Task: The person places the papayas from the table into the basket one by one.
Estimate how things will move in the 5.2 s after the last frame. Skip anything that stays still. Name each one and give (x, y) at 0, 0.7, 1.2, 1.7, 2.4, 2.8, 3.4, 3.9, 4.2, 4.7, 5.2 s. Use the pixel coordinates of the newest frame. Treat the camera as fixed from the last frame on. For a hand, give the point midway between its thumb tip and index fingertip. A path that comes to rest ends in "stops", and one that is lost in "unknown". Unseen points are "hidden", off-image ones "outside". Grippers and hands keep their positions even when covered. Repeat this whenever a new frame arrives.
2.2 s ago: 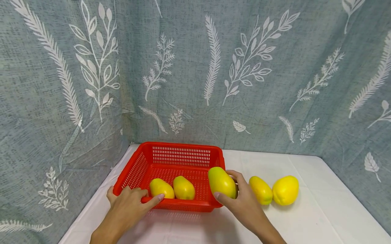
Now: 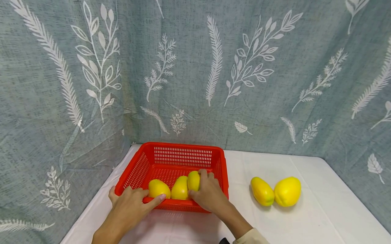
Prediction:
yellow-green papaya: (194, 182) (189, 189) (188, 190) (189, 190) (192, 191) stops
right hand: (186, 181) (181, 189) (181, 188) (182, 182) (194, 176) (209, 178) (232, 185) (249, 189) (257, 189) (258, 188) (254, 187)

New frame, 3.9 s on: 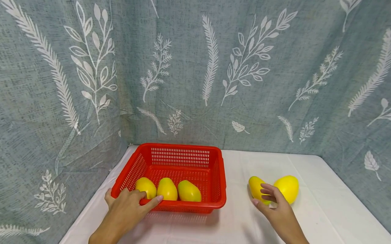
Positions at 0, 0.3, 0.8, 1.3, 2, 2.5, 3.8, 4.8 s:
golden yellow papaya: (260, 190) (260, 190) (260, 190) (259, 190) (254, 189) (254, 189) (255, 183) (250, 181)
right hand: (246, 188) (254, 188) (255, 187) (252, 187) (244, 185) (244, 183) (244, 179) (240, 177)

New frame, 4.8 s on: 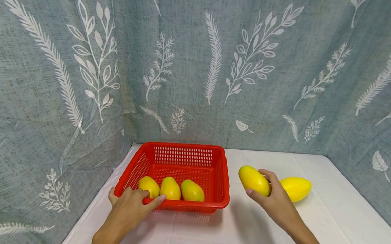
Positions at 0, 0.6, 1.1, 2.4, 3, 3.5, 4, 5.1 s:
golden yellow papaya: (254, 182) (237, 177) (221, 174) (200, 174) (199, 175) (198, 181) stops
right hand: (243, 177) (226, 173) (211, 171) (191, 171) (191, 173) (190, 178) (191, 181) (191, 177)

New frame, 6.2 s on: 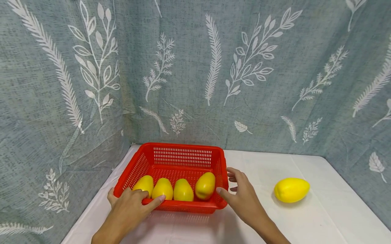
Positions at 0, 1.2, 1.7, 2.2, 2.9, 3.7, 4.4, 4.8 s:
right hand: (212, 176) (274, 199) (284, 197) (287, 193) (284, 186) (281, 181) stops

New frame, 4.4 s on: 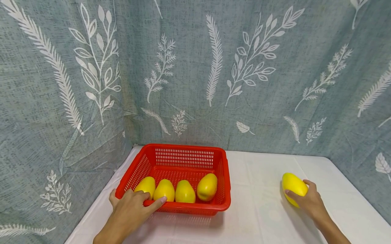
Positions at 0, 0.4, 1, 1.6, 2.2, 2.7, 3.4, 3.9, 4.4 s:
large bright yellow papaya: (295, 189) (294, 188) (290, 190) (282, 190) (253, 183) (226, 178) (205, 176) (197, 174) (193, 172)
right hand: (286, 183) (285, 181) (280, 184) (273, 183) (244, 177) (217, 173) (196, 170) (188, 170) (185, 168)

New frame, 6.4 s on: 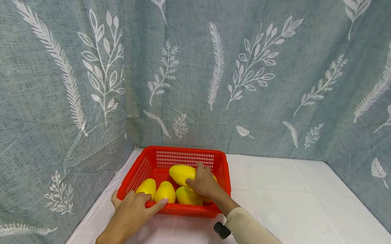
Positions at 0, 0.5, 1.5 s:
right hand: (184, 171) (186, 172) (229, 191)

